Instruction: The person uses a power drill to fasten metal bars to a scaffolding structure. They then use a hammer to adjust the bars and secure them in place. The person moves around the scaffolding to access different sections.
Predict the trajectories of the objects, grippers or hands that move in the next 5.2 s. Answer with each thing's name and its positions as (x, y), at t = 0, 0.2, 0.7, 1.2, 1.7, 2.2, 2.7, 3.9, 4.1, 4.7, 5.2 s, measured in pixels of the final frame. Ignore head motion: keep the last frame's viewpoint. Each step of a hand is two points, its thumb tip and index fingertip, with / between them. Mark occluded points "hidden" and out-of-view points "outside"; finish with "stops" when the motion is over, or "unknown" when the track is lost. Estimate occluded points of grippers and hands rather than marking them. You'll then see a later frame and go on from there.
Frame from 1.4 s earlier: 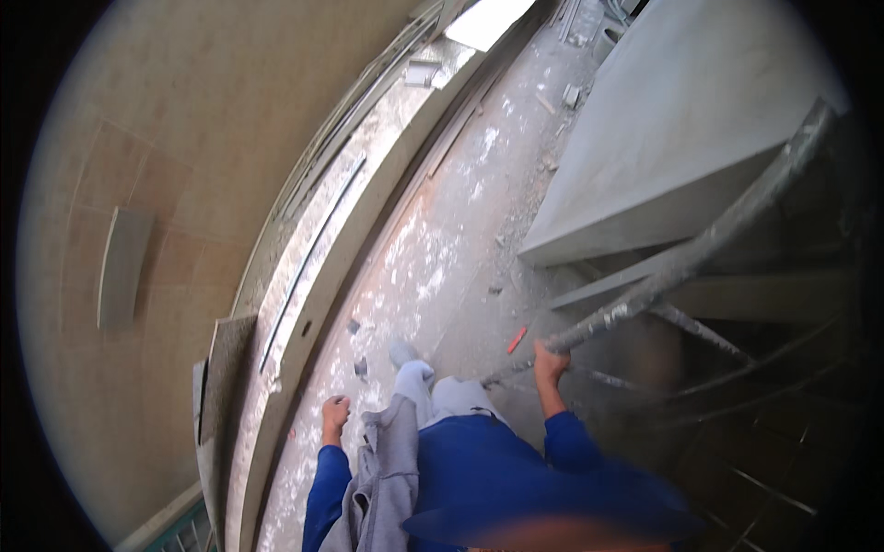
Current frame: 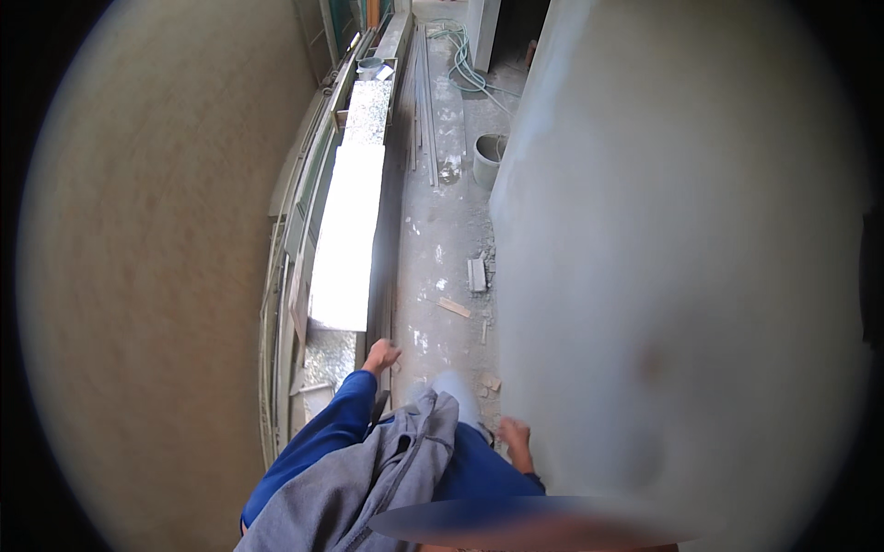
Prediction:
left hand: (399, 349)/(394, 354) (409, 284)/(406, 284) (378, 248)/(374, 259) (389, 121)/(387, 129) (416, 81)/(412, 85) (420, 55)/(416, 59) (422, 23)/(421, 27) outside outside outside outside
right hand: (503, 419)/(502, 420) (501, 353)/(500, 357) (495, 188)/(500, 191) (481, 148)/(484, 154) (495, 107)/(497, 108) (479, 53)/(483, 57) (472, 46)/(474, 48) (460, 3)/(461, 5) (457, 1)/(459, 4) outside/(449, 1) outside

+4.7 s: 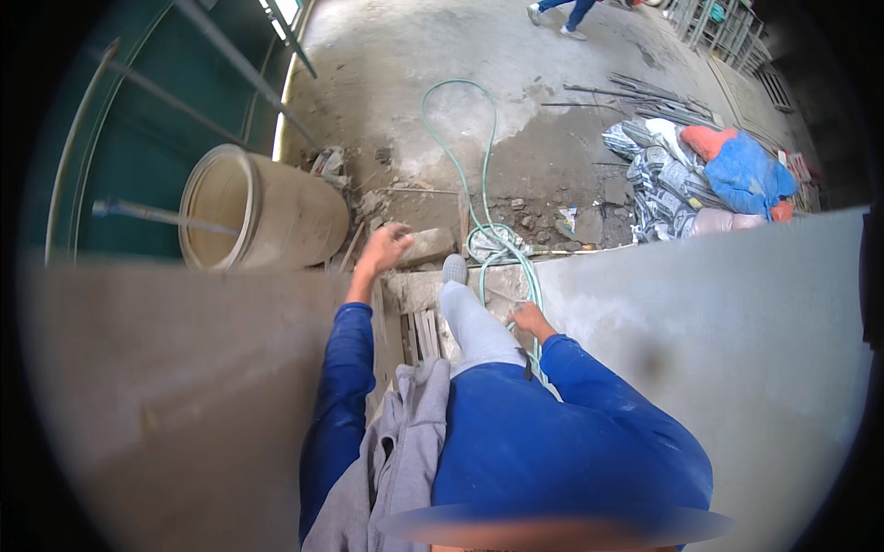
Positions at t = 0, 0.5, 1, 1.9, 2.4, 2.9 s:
left hand: (411, 240)/(406, 231) (363, 209)/(364, 207) (379, 222)/(381, 227) (413, 109)/(413, 113) (420, 84)/(418, 90) (438, 33)/(437, 37)
right hand: (507, 318)/(516, 315) (516, 242)/(524, 242) (521, 260)/(525, 266) (496, 158)/(501, 162) (507, 82)/(507, 86) (518, 41)/(519, 43)

